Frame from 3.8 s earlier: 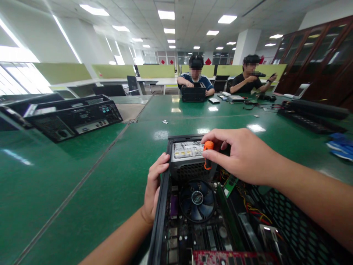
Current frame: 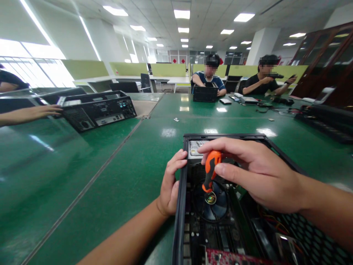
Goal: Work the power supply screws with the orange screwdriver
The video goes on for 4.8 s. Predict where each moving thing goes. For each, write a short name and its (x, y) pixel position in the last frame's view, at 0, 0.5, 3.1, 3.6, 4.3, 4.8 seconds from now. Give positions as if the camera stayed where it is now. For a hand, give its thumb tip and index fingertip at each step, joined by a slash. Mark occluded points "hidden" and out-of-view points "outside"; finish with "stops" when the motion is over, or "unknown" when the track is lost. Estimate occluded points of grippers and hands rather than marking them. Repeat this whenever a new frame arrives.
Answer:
orange and black screwdriver: (211, 172) (206, 184) hidden hidden (249, 182) (241, 181)
right hand: (211, 167)/(190, 161) (208, 183)/(187, 178) unknown

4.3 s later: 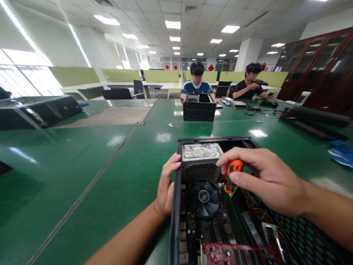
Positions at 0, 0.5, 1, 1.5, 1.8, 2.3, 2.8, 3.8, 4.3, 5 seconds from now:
orange and black screwdriver: (232, 177) (227, 177) (225, 179) (227, 162) (225, 154) (223, 158) (223, 156) (220, 151) (193, 160) (191, 166)
right hand: (226, 172)/(216, 172) (224, 174)/(212, 174) (225, 178)/(203, 167) (227, 155)/(213, 151) (228, 148)/(214, 144) (224, 152)/(210, 150) (225, 151)/(210, 148) (225, 149)/(212, 141) (196, 154)/(180, 156) (189, 164)/(180, 164)

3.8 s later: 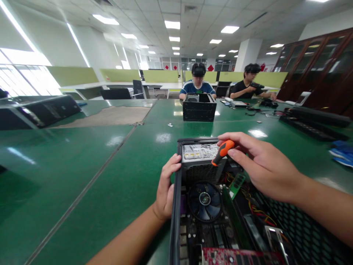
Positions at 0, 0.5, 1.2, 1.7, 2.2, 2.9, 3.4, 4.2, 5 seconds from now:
orange and black screwdriver: (222, 152) (194, 161) (192, 168) (197, 163) (197, 162) (196, 162) (197, 186) (198, 195) (202, 188)
right hand: (227, 150)/(213, 142) (198, 156)/(181, 158) (190, 166)/(181, 166) (197, 157)/(185, 155) (198, 158)/(186, 157) (198, 159)/(184, 155) (201, 182)/(179, 188) (178, 223)/(196, 203) (186, 196)/(186, 187)

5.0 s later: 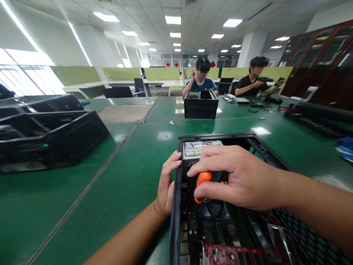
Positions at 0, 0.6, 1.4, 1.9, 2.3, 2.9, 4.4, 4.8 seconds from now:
orange and black screwdriver: (202, 185) (200, 185) (222, 186) (225, 184) (226, 185) (225, 185) (226, 186) (230, 183)
right hand: (186, 193)/(186, 184) (191, 194)/(191, 190) (228, 188)/(204, 189) (229, 187)/(206, 190) (231, 189)/(209, 192) (233, 187)/(209, 191) (229, 189)/(214, 194) (228, 187)/(216, 188)

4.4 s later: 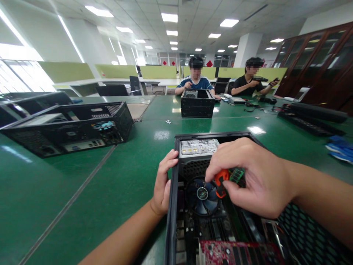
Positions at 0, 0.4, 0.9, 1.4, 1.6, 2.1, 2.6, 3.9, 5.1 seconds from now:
orange and black screwdriver: (222, 183) (225, 181) (216, 143) (216, 140) (215, 143) (213, 147) (213, 147) (197, 151) (192, 159)
right hand: (225, 186)/(210, 192) (224, 184)/(212, 186) (215, 140)/(203, 134) (217, 137)/(204, 134) (215, 139)/(203, 139) (213, 142)/(201, 143) (213, 143)/(202, 143) (202, 148)/(184, 143) (192, 158)/(178, 151)

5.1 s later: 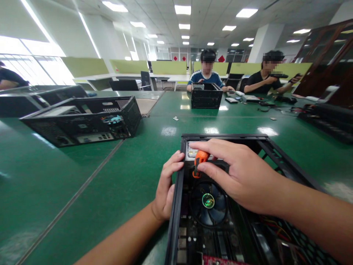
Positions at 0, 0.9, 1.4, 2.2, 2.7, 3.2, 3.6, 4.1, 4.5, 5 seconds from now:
orange and black screwdriver: (199, 163) (200, 190) (199, 198) (200, 194) (227, 185) (232, 191) stops
right hand: (200, 163)/(184, 153) (199, 185)/(175, 193) (193, 201)/(187, 202) (198, 196)/(186, 193) (222, 177)/(203, 185) (234, 191)/(218, 198) (235, 194)/(218, 203) (236, 194)/(219, 202) (237, 195)/(219, 203) (240, 197)/(220, 204)

